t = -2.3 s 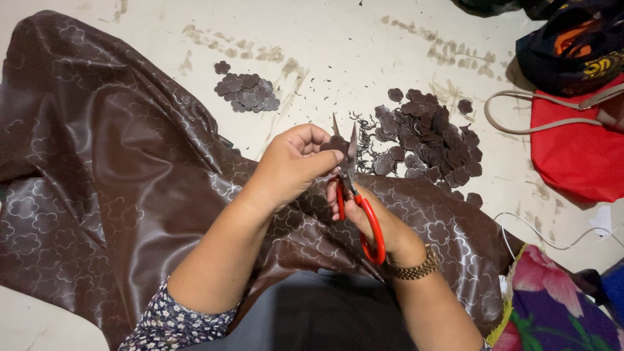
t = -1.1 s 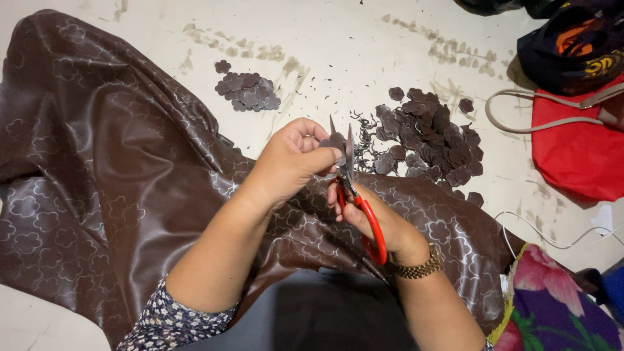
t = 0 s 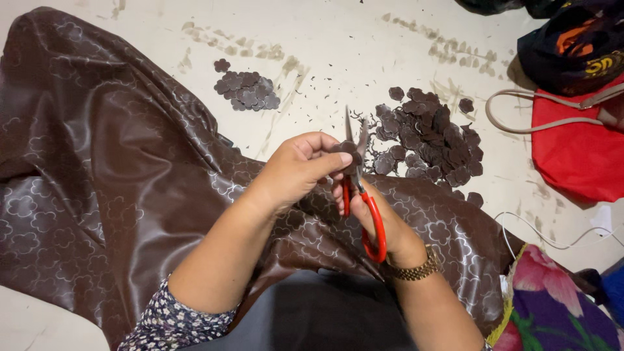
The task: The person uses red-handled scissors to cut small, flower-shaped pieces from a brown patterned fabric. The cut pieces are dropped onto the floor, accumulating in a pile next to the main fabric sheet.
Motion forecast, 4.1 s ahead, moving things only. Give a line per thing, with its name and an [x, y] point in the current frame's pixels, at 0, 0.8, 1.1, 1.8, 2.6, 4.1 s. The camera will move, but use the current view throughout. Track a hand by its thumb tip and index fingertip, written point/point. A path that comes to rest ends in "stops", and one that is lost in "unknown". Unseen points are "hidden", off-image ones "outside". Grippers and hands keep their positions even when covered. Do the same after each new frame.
red-handled scissors: [357, 182] [357, 187] [354, 188] [349, 186] [357, 180] [401, 168]
brown flower-shaped cutout: [346, 154] [342, 155] [339, 158] [332, 161] [345, 159] [356, 164]
left hand: [345, 157]/[345, 158] [341, 157]/[347, 158] [338, 158]/[343, 161] [330, 156]/[330, 157] [343, 155]/[344, 157] [342, 176]/[351, 173]
right hand: [354, 198]/[333, 184] [348, 217]/[331, 187] [342, 217]/[332, 184] [345, 208]/[331, 207] [355, 194]/[342, 202] [363, 184]/[361, 182]

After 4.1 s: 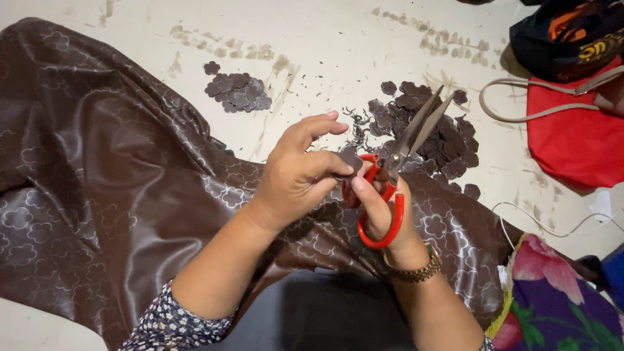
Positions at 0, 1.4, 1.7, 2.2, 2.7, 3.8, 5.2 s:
red-handled scissors: [395, 163] [347, 179] stops
brown flower-shaped cutout: [349, 161] [323, 142] [324, 143] [323, 142] [318, 142] [316, 142] [313, 132]
left hand: [335, 174]/[344, 171] [330, 142]/[330, 149] [331, 143]/[333, 149] [329, 143]/[333, 148] [327, 144]/[330, 147] [324, 148]/[326, 153] [319, 138]/[320, 142]
right hand: [358, 181]/[356, 179] [334, 198]/[332, 198] [337, 194]/[333, 198] [347, 188]/[339, 200] [345, 191]/[341, 206] [343, 194]/[338, 205] [340, 189]/[340, 204]

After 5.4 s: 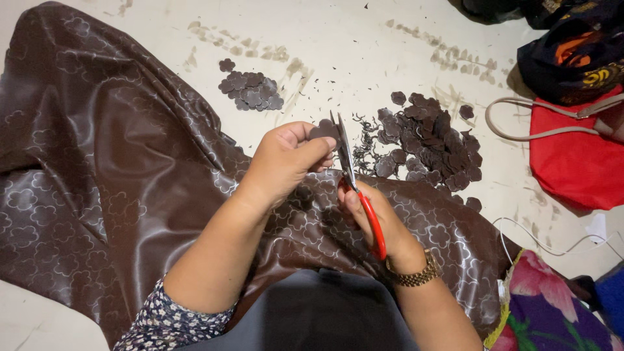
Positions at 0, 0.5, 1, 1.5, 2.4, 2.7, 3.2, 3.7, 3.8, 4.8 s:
brown flower-shaped cutout: [325, 133] [327, 138] [322, 137] [324, 142] [331, 143] [336, 144] [337, 144] [343, 153] [345, 153] [351, 158]
left hand: [330, 141]/[330, 144] [331, 145]/[333, 151] [327, 143]/[325, 148] [329, 148]/[328, 154] [334, 149]/[333, 153] [340, 154]/[340, 150] [342, 152]/[338, 151] [343, 154]/[345, 151] [344, 157]/[346, 156] [348, 155]/[349, 158]
right hand: [348, 192]/[343, 207] [348, 194]/[340, 206] [347, 194]/[341, 209] [343, 197]/[339, 207] [346, 196]/[336, 206] [347, 201]/[329, 202] [351, 195]/[339, 204] [352, 202]/[333, 198] stops

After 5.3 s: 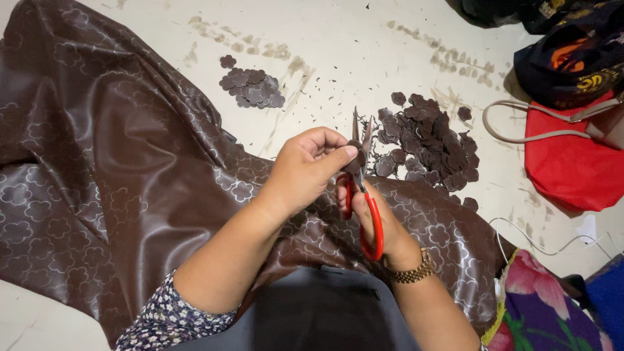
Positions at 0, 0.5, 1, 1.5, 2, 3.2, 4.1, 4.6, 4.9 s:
red-handled scissors: [360, 179] [358, 178] [354, 179] [352, 178] [350, 177] [349, 183] [351, 180] [374, 169] [374, 164]
brown flower-shaped cutout: [355, 156] [350, 155] [342, 156] [336, 152] [330, 149] [326, 145] [328, 139] [328, 139] [315, 150]
left hand: [353, 148]/[352, 151] [349, 145]/[349, 144] [340, 149]/[340, 149] unknown
right hand: [358, 195]/[340, 199] [357, 189]/[343, 202] [352, 191]/[344, 206] [350, 191]/[344, 206] [347, 189]/[344, 206] [349, 198]/[342, 211] [350, 192]/[342, 207] [374, 179]/[356, 190] [377, 169]/[357, 187]

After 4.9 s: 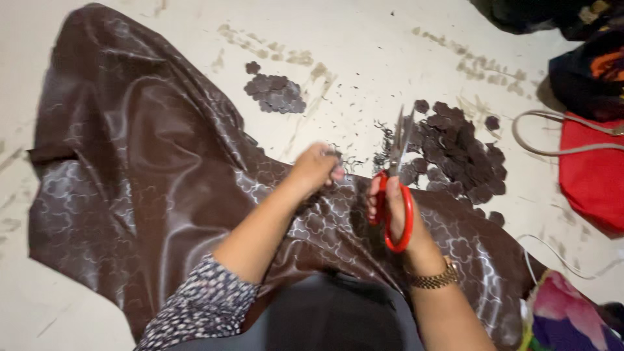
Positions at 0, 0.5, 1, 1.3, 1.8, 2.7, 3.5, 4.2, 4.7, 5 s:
red-handled scissors: [394, 173] [405, 165] [381, 174] [432, 160] [403, 167] [446, 152] [385, 171] [467, 165] [472, 135] [494, 110]
brown flower-shaped cutout: [333, 156] [279, 95] [272, 105] stops
brown flower-shaped cutout: hidden hidden hidden hidden hidden [409, 163] [370, 175] [427, 168] [409, 139] [400, 125]
brown patterned fabric sheet: [187, 190] [187, 190] [202, 172] [202, 173] [194, 173] [192, 186] stops
left hand: [342, 155]/[345, 152] [292, 74]/[277, 75] [200, 125]/[139, 106] [176, 138]/[154, 139] [174, 127]/[138, 109] [386, 156]/[394, 162] [367, 156]/[384, 157] [427, 154]/[428, 147] [397, 144]/[401, 131] [385, 129]/[386, 120]
right hand: [397, 178]/[375, 196] [405, 165]/[384, 186] [365, 180]/[365, 193] [409, 170]/[418, 183] [392, 168]/[411, 165] [406, 168]/[418, 163] [382, 185]/[393, 173] [434, 158]/[450, 161] [424, 143]/[443, 145] [441, 123]/[453, 129]

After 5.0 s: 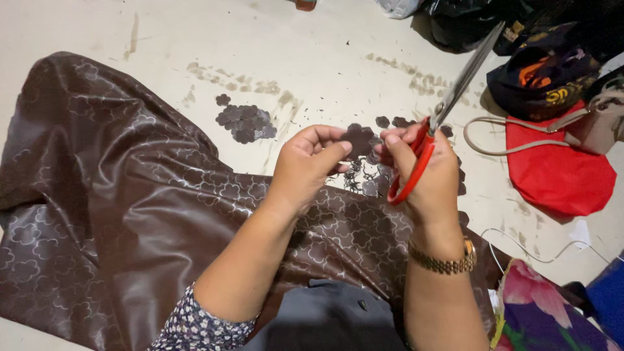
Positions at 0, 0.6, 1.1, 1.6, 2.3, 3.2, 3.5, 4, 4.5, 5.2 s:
red-handled scissors: [435, 121] [449, 156] [390, 181] [365, 194] [363, 196] [365, 191] [363, 192] [361, 194] [361, 195] [367, 196]
brown flower-shaped cutout: [360, 140] [369, 167] [352, 146] [347, 147] [351, 144] [355, 143] [352, 143] [347, 145] [347, 159] [355, 171]
left hand: [348, 145]/[348, 137] [352, 160]/[342, 146] [342, 150]/[341, 144] [342, 151]/[339, 147] [347, 153]/[338, 152] [352, 153]/[343, 151] [348, 152]/[340, 151] [344, 153]/[339, 150] [347, 158]/[346, 155] [355, 169]/[355, 175]
right hand: [394, 136]/[405, 140] [389, 173]/[408, 171] [360, 191]/[370, 184] [344, 210]/[339, 201] [351, 209]/[338, 204] [359, 196]/[345, 212] [357, 199]/[345, 213] [353, 202]/[344, 215] [355, 211]/[341, 215] [363, 208]/[343, 212]

